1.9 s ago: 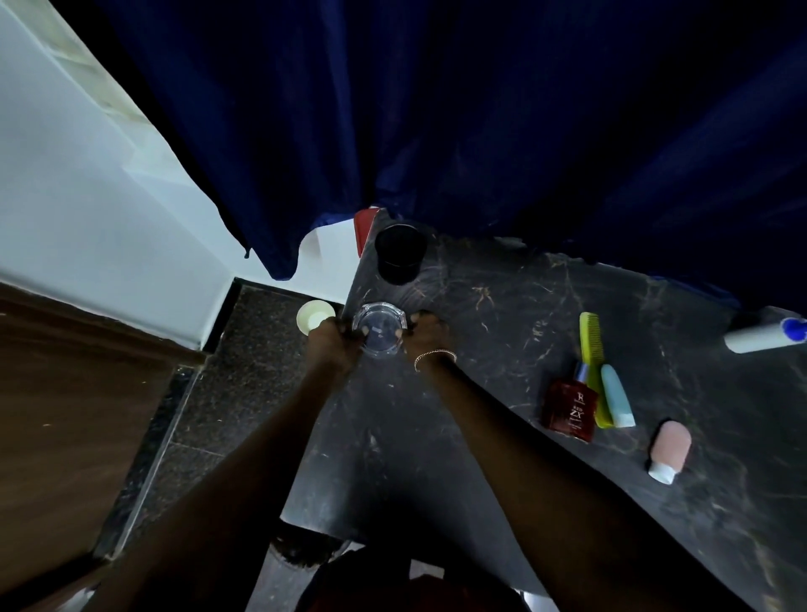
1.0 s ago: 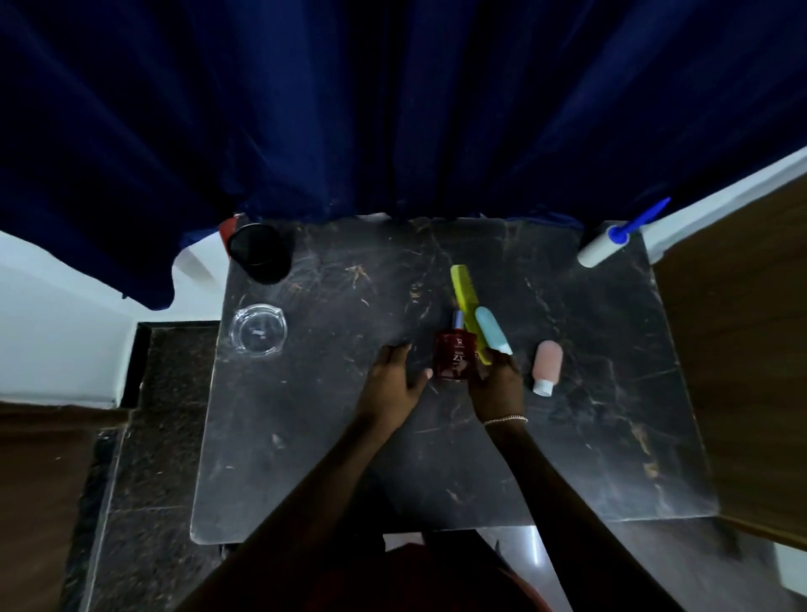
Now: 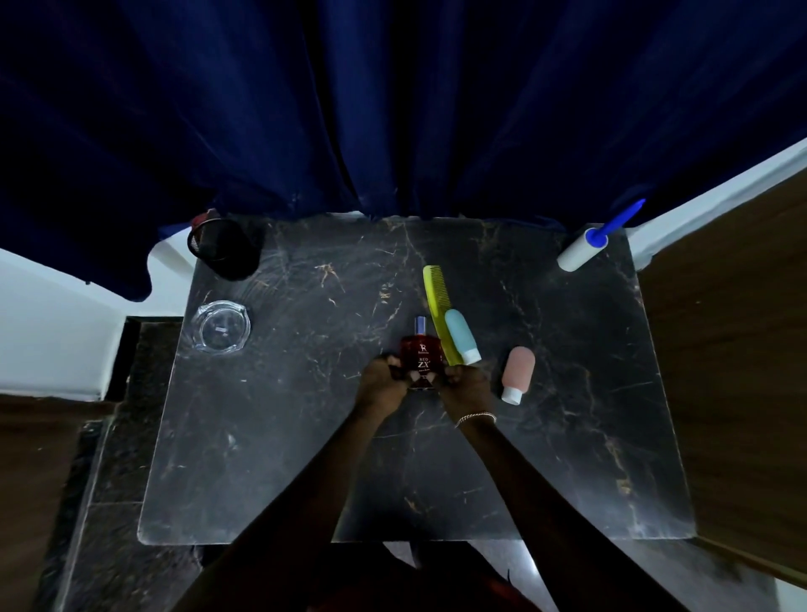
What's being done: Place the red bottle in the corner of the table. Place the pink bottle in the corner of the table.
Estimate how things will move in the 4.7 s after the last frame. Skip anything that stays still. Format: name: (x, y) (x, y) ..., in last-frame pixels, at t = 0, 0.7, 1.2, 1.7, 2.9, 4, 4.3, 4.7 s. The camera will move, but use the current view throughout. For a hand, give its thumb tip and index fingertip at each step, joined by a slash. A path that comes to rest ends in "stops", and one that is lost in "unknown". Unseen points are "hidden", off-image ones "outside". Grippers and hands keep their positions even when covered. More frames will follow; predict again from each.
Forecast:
red perfume bottle: (420, 357) (384, 335) (345, 296) (312, 257) (290, 243) stops
left hand: (418, 375)/(412, 369) (372, 357)/(369, 342) (322, 312)/(324, 299) (290, 274)/(295, 262) (284, 264)/(273, 239) (421, 361)/(411, 331) (497, 377)/(491, 354) (514, 379)/(518, 374)
right hand: (430, 377)/(439, 379) (387, 356)/(404, 349) (349, 313)/(353, 286) (318, 273)/(326, 251) (304, 258)/(304, 234) (446, 365)/(465, 334) (516, 377)/(536, 357) (523, 390)/(529, 387)

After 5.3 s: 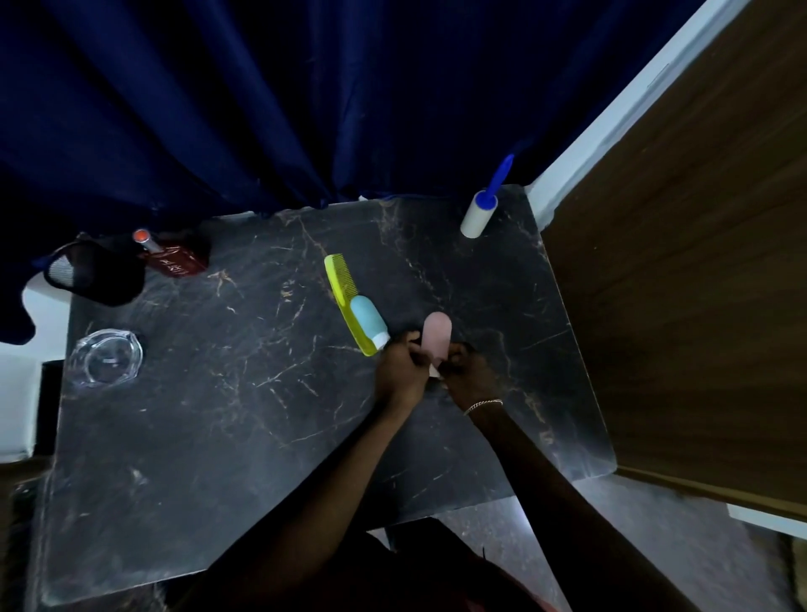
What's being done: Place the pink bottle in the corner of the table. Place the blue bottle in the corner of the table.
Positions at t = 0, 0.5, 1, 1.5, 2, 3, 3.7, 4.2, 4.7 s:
pink bottle with white cap: (436, 341) (370, 334) (261, 335) (182, 319) (175, 307) (172, 311) stops
left hand: (422, 353)/(424, 337) (356, 353)/(358, 339) (251, 357)/(245, 342) (161, 343)/(164, 324) (149, 329)/(156, 308) (154, 339)/(152, 313) (237, 394)/(228, 354) (353, 349)/(333, 319) (368, 319)/(352, 324)
right hand: (435, 359)/(443, 352) (368, 358)/(376, 349) (253, 357)/(269, 344) (189, 341)/(196, 326) (190, 314)/(185, 299) (190, 324)/(184, 298) (271, 381)/(281, 343) (384, 340)/(395, 315) (380, 333)/(381, 329)

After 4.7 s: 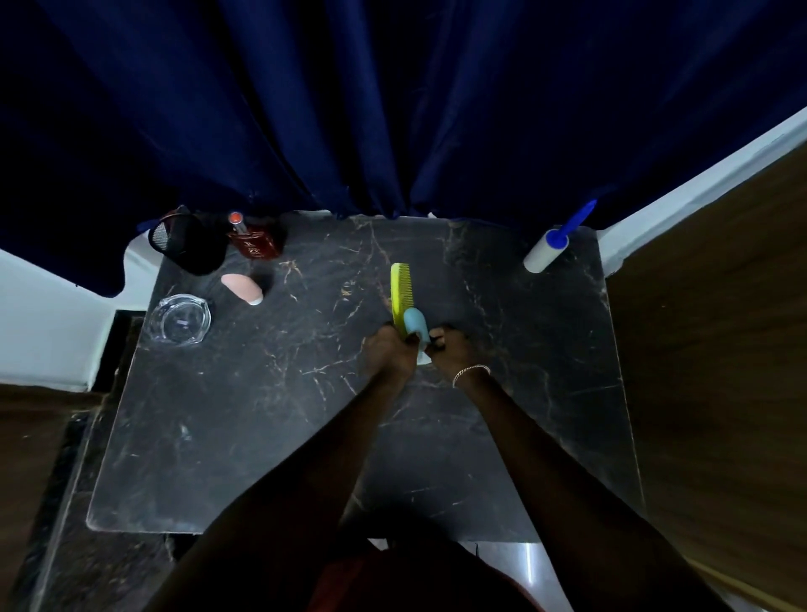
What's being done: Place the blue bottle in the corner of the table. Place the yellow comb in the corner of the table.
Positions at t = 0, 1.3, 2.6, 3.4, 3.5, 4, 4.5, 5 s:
light blue bottle with white cap: (417, 332) (269, 324) (230, 323) stops
yellow comb: (402, 307) (402, 307) (402, 307) (401, 312) (401, 314) (404, 315) (386, 306) (335, 312)
left hand: (419, 332)/(402, 334) (251, 343)/(251, 341) (209, 350)/(206, 323) (357, 346)/(352, 330) (372, 340)/(368, 328) (392, 353)/(399, 351) (364, 323)/(381, 337) (319, 323)/(321, 319)
right hand: (428, 348)/(429, 345) (262, 341)/(279, 327) (241, 339)/(245, 306) (399, 351)/(407, 341) (412, 348)/(415, 342) (408, 355)/(415, 341) (410, 350)/(401, 343) (359, 294)/(357, 278)

